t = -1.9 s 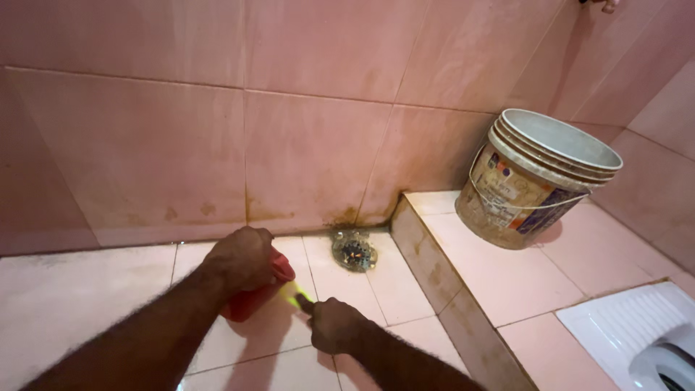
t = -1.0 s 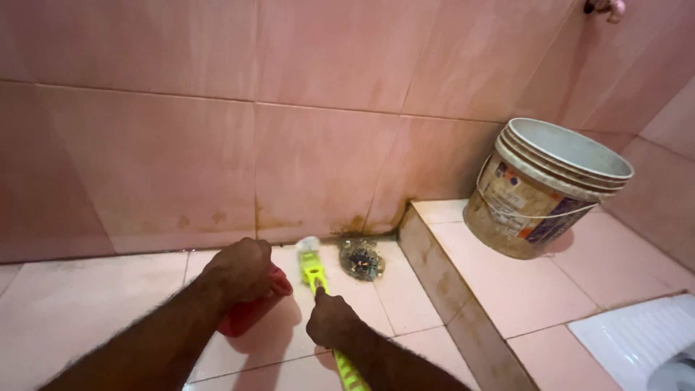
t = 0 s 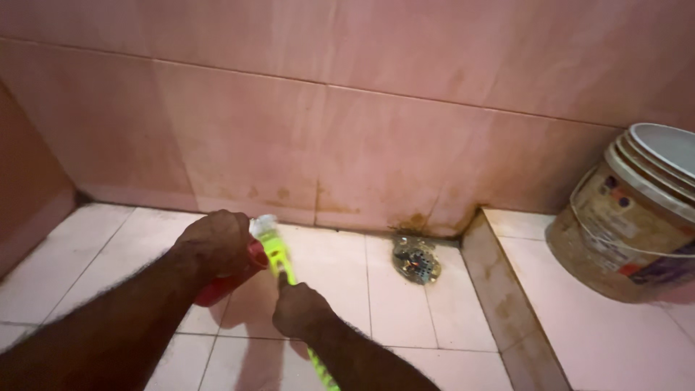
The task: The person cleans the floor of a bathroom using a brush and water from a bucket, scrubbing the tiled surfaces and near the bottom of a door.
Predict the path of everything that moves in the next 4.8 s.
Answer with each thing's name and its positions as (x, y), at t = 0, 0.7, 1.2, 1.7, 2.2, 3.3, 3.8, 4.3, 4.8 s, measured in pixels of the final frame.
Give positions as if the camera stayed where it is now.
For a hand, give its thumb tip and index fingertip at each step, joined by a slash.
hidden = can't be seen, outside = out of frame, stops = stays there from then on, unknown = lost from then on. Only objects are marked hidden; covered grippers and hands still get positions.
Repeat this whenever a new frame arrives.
red plastic mug: (230, 277) (132, 305) (138, 303) (130, 305) (123, 310) (109, 306) (146, 304) (169, 296) (158, 302)
neon yellow scrub brush: (288, 287) (232, 295) (250, 288) (205, 296) (245, 285) (206, 300) (266, 287) (230, 301) (281, 287)
left hand: (256, 255)/(240, 251) (155, 294)/(157, 283) (164, 282)/(154, 274) (151, 286)/(145, 282) (142, 287)/(131, 276) (134, 292)/(117, 276) (165, 287)/(153, 273) (194, 282)/(175, 270) (181, 295)/(164, 274)
right hand: (286, 308)/(289, 274) (241, 331)/(232, 290) (244, 308)/(251, 280) (216, 320)/(205, 290) (237, 307)/(249, 272) (221, 329)/(211, 295) (260, 310)/(267, 279) (250, 327)/(241, 294) (268, 301)/(281, 284)

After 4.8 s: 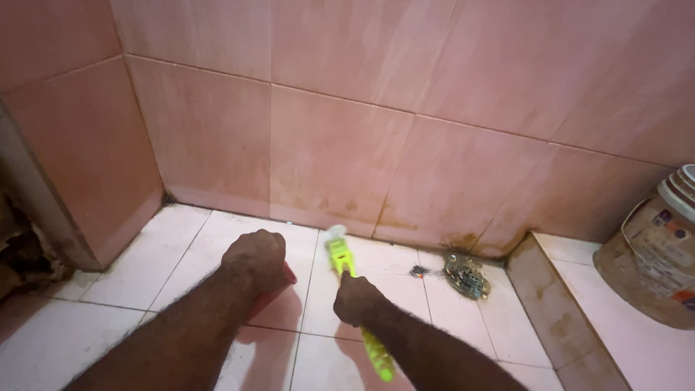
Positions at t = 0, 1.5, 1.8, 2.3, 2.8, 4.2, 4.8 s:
red plastic mug: (270, 287) (254, 293) (264, 290) (273, 294) (269, 294) (283, 283) (286, 278)
neon yellow scrub brush: (352, 287) (334, 287) (320, 291) (344, 281) (327, 285) (345, 283) (332, 278)
left hand: (291, 282)/(273, 263) (271, 272)/(259, 258) (282, 277)/(268, 262) (290, 279)/(277, 263) (293, 275)/(271, 259) (302, 266)/(287, 253) (305, 265)/(289, 255)
right hand: (342, 298)/(349, 285) (344, 317)/(336, 279) (335, 323)/(325, 288) (343, 309)/(342, 275) (346, 317)/(331, 283) (333, 280)/(346, 301) (342, 312)/(340, 273)

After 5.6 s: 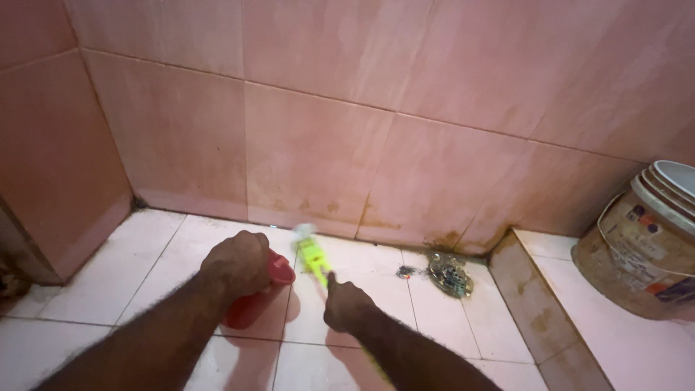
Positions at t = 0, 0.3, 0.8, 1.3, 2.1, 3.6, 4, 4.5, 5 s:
red plastic mug: (257, 290) (256, 287) (246, 275) (178, 259) (219, 268) (371, 281) (416, 280) (473, 291) (495, 300)
neon yellow scrub brush: (328, 279) (320, 275) (290, 273) (256, 264) (304, 278) (409, 292) (434, 296) (504, 320) (518, 323)
left hand: (268, 288)/(256, 260) (274, 284)/(255, 257) (263, 273)/(247, 264) (202, 256)/(183, 246) (241, 263)/(213, 255) (388, 287)/(371, 280) (431, 287)/(415, 282) (492, 289)/(472, 281) (516, 302)/(500, 296)
right hand: (335, 308)/(335, 273) (333, 306)/(327, 270) (302, 308)/(296, 268) (276, 295)/(263, 259) (316, 311)/(315, 270) (419, 329)/(410, 290) (449, 338)/(433, 298) (514, 353)/(506, 318) (525, 360)/(515, 326)

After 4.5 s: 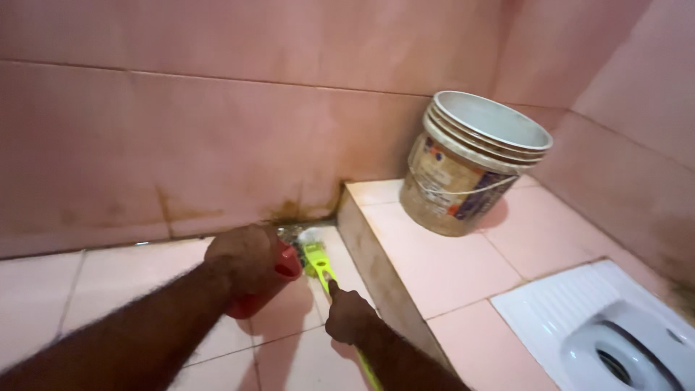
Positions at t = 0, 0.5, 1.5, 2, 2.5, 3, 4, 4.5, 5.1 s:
red plastic mug: (264, 280) (305, 276) (288, 254) (297, 253) (324, 246) (328, 247) (336, 245) (339, 245) (324, 241)
neon yellow scrub brush: (332, 289) (345, 288) (345, 267) (339, 264) (376, 268) (371, 286) (385, 276) (393, 265) (355, 241)
left hand: (282, 273)/(265, 268) (323, 274)/(313, 270) (312, 251)/(281, 245) (322, 250)/(292, 245) (348, 237)/(323, 249) (350, 249)/(328, 252) (354, 243)/(334, 242) (361, 244)/(335, 245) (354, 238)/(317, 241)
right hand: (340, 322)/(338, 284) (350, 325)/(347, 291) (342, 289)/(340, 266) (339, 293)/(338, 262) (382, 297)/(376, 277) (382, 307)/(371, 284) (387, 301)/(379, 285) (398, 286)/(393, 247) (361, 273)/(357, 247)

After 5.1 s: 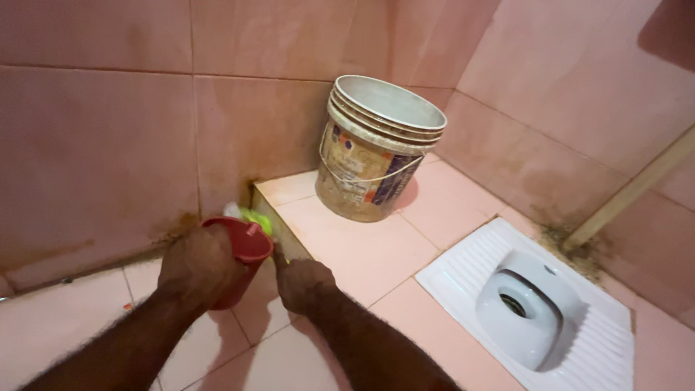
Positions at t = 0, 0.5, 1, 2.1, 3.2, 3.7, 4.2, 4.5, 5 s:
red plastic mug: (236, 258) (217, 265) (197, 265) (211, 256) (206, 275) (207, 279) (217, 282) (211, 281) (204, 289)
neon yellow scrub brush: (276, 245) (267, 261) (273, 298) (307, 274) (255, 285) (259, 291) (271, 291) (265, 298) (285, 290)
left hand: (270, 249)/(227, 259) (248, 258)/(209, 267) (224, 250)/(198, 260) (214, 237)/(197, 254) (228, 260)/(212, 274) (231, 260)/(211, 273) (239, 271)/(216, 279) (232, 268)/(213, 274) (218, 272)/(207, 271)
right hand: (288, 280)/(280, 251) (280, 298)/(283, 260) (276, 311)/(283, 289) (285, 283)/(273, 265) (257, 309)/(265, 294) (266, 306)/(279, 280) (280, 315)/(292, 279) (286, 318)/(285, 283) (293, 319)/(295, 285)

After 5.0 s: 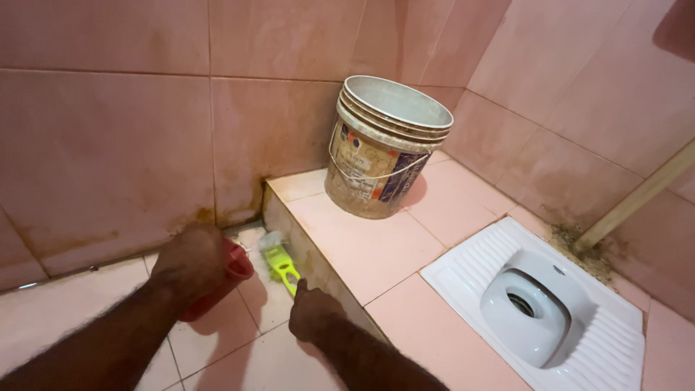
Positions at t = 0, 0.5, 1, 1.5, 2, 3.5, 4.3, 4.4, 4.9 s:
red plastic mug: (217, 280) (198, 279) (187, 265) (180, 223) (183, 245) (190, 257) (223, 283) (223, 280) (220, 286)
neon yellow scrub brush: (295, 285) (280, 287) (280, 288) (292, 281) (288, 274) (290, 273) (293, 289) (292, 291) (297, 289)
left hand: (231, 264)/(220, 263) (236, 272)/(219, 269) (235, 265)/(219, 249) (220, 253)/(223, 237) (218, 250)/(209, 231) (225, 261)/(216, 251) (251, 255)/(240, 248) (242, 263)/(232, 253) (246, 260)/(232, 258)
right hand: (302, 313)/(305, 280) (296, 322)/(289, 283) (297, 314)/(300, 281) (297, 314)/(305, 278) (294, 298)/(296, 267) (303, 297)/(304, 269) (306, 317)/(309, 279) (310, 325)/(300, 285) (301, 306)/(306, 288)

